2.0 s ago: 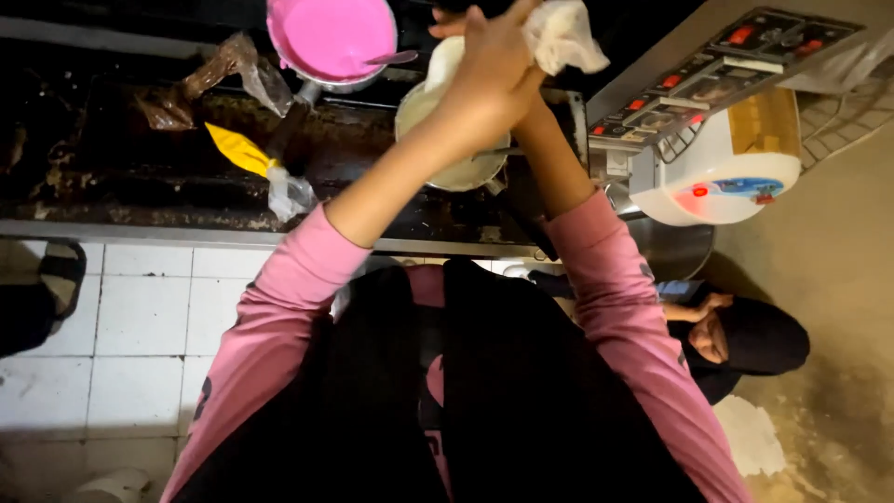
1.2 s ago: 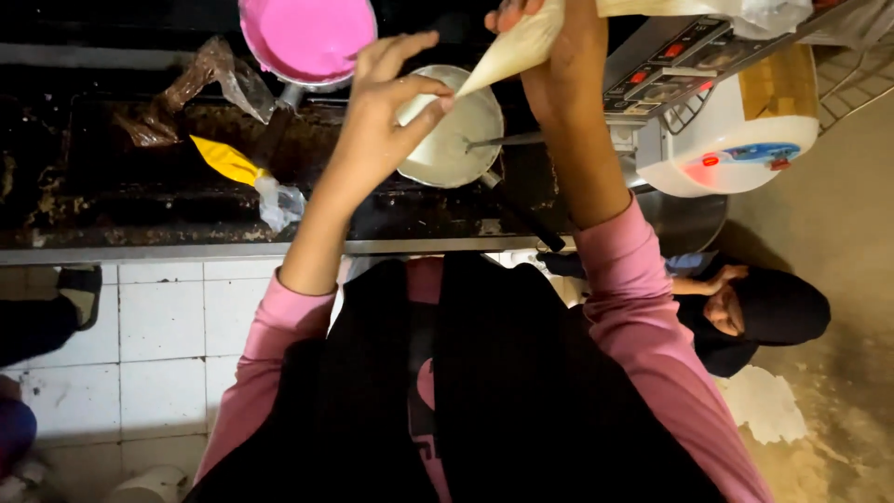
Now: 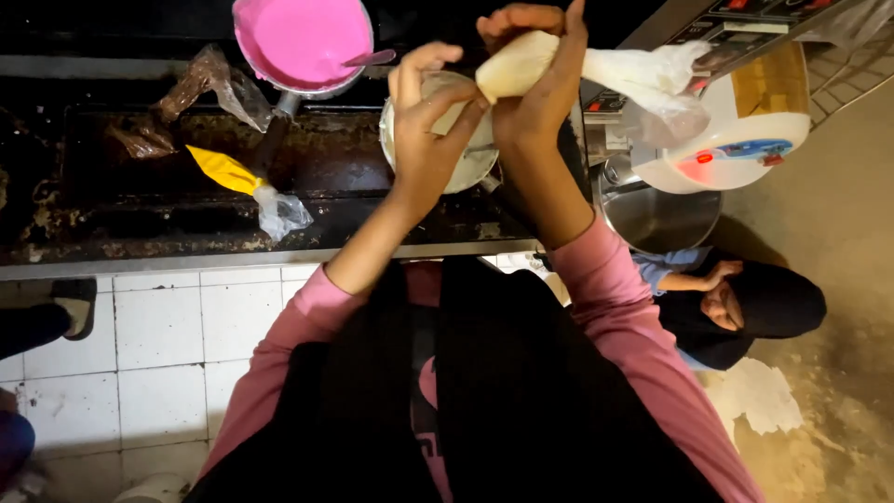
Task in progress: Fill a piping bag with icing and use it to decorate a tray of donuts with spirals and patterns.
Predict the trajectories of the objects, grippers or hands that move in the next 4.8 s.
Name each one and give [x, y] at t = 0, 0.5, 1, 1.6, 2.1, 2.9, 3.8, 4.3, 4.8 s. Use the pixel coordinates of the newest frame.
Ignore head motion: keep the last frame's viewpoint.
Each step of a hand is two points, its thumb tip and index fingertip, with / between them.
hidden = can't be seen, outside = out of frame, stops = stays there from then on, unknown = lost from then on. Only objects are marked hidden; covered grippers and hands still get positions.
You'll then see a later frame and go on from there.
white icing piping bag: [552, 61] [525, 92] [515, 141] [530, 296] outside outside outside outside outside
left hand: [477, 107]/[475, 93] [484, 135]/[477, 118] [479, 178]/[464, 172] [502, 284]/[521, 270] outside outside outside stops
right hand: [584, 10]/[522, 27] [552, 46]/[487, 7] [527, 86]/[476, 54] [579, 276]/[542, 211] outside outside outside outside outside

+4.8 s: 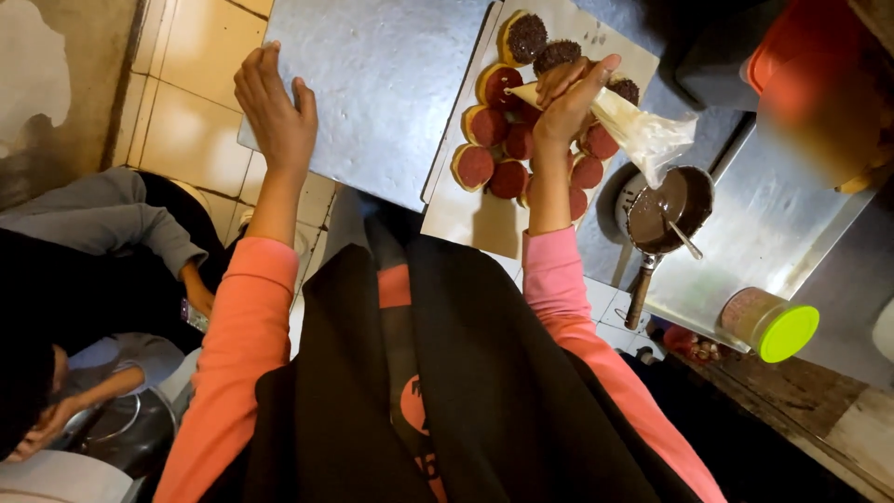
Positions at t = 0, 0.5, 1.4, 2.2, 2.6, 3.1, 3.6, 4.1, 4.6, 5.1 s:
white icing piping bag: [601, 109] [604, 109] [613, 102] [608, 127] [631, 129] [648, 147] [648, 135] [649, 119] [628, 130] [661, 125]
right hand: [617, 66]/[567, 94] [616, 71]/[566, 97] [619, 53]/[574, 83] [614, 73]/[573, 99] [656, 92]/[605, 111] [669, 107]/[624, 125] [664, 88]/[619, 115] [663, 69]/[618, 90] [634, 84]/[593, 102] [677, 77]/[631, 97]

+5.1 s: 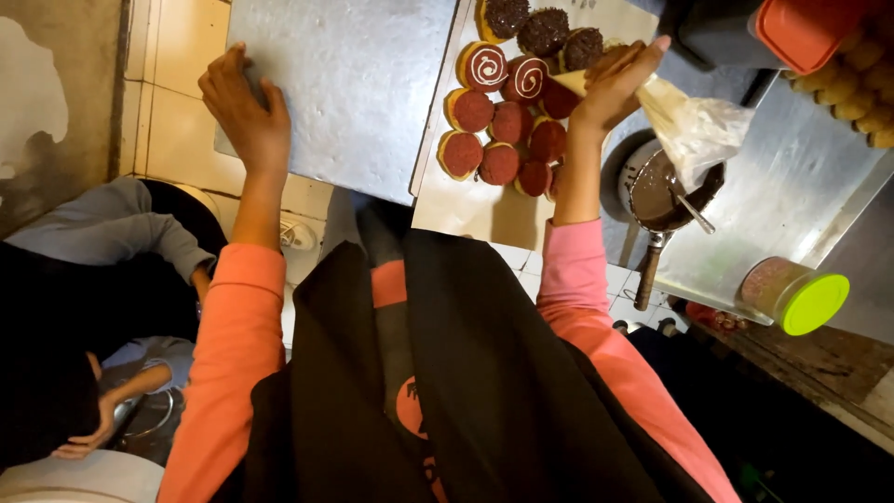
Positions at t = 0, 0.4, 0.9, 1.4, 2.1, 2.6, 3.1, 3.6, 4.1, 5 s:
white icing piping bag: [652, 98] [656, 133] [671, 142] [668, 141] [665, 149] [679, 114] [692, 151] [698, 158] [686, 154] [692, 132]
right hand: [666, 44]/[619, 69] [677, 92]/[629, 105] [696, 99]/[651, 118] [681, 103]/[643, 103] [680, 107]/[638, 113] [695, 69]/[657, 68] [719, 109]/[669, 126] [725, 115]/[677, 128] [712, 109]/[664, 120] [713, 85]/[668, 90]

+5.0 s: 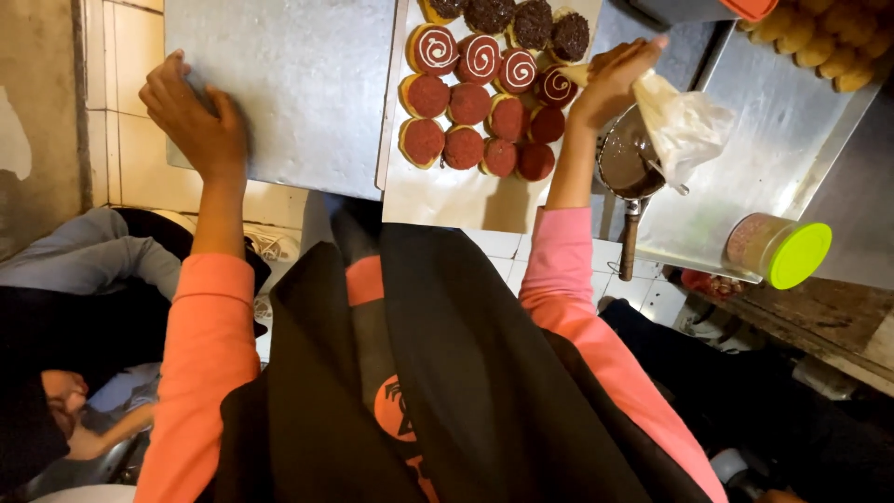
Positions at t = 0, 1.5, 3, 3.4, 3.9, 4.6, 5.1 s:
white icing piping bag: [648, 92] [561, 124] [512, 127] [523, 84] [554, 116] [569, 120] [558, 105]
right hand: [662, 42]/[620, 53] [565, 70]/[524, 107] [490, 70]/[471, 106] [504, 28]/[483, 57] [554, 65]/[516, 98] [561, 69]/[532, 93] [548, 51]/[518, 76]

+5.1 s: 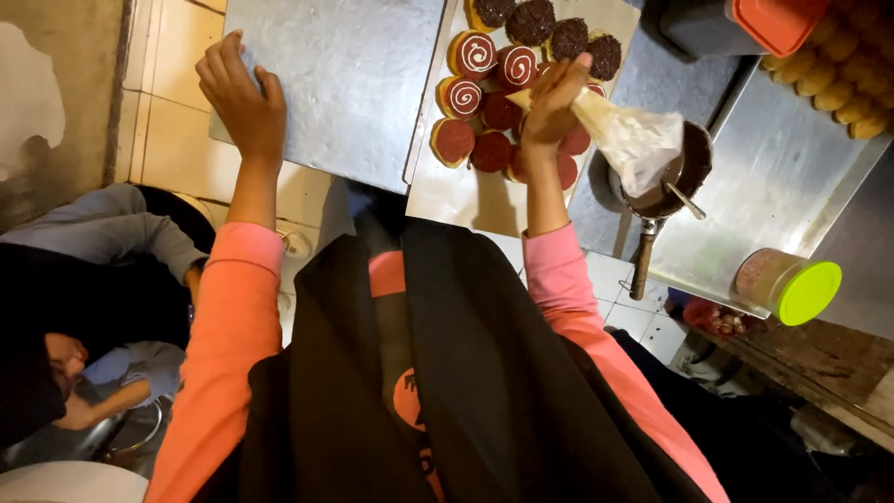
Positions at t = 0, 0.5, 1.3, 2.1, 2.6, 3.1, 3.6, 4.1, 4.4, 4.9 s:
white icing piping bag: [591, 113] [600, 131] [597, 122] [579, 115] [598, 136] [584, 126] [643, 157] [632, 156] [621, 152] [630, 171]
right hand: [587, 61]/[555, 83] [597, 79]/[563, 109] [593, 79]/[579, 60] [572, 72]/[553, 70] [591, 88]/[571, 100] [573, 76]/[546, 104] [653, 114]/[611, 136] [637, 114]/[605, 130] [620, 104]/[596, 112] [630, 126]/[608, 136]

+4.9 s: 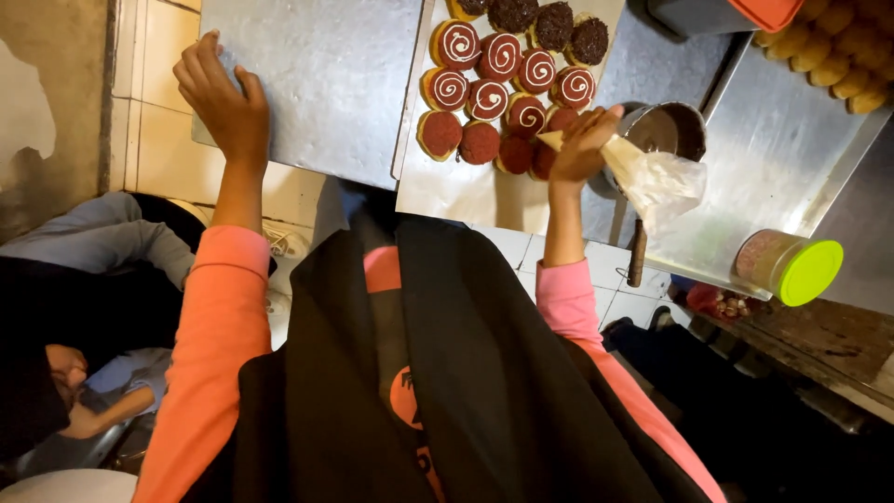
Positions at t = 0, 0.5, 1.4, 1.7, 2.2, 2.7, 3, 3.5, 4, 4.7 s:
white icing piping bag: [620, 156] [614, 119] [651, 158] [657, 153] [649, 136] [645, 167] [636, 151] [595, 160] [531, 146] [535, 142]
right hand: [618, 110]/[596, 121] [615, 72]/[589, 72] [663, 117]/[649, 106] [651, 114]/[662, 93] [657, 94]/[629, 92] [647, 122]/[628, 120] [652, 114]/[629, 110] [603, 117]/[567, 142] [504, 95]/[493, 128] [507, 88]/[491, 118]

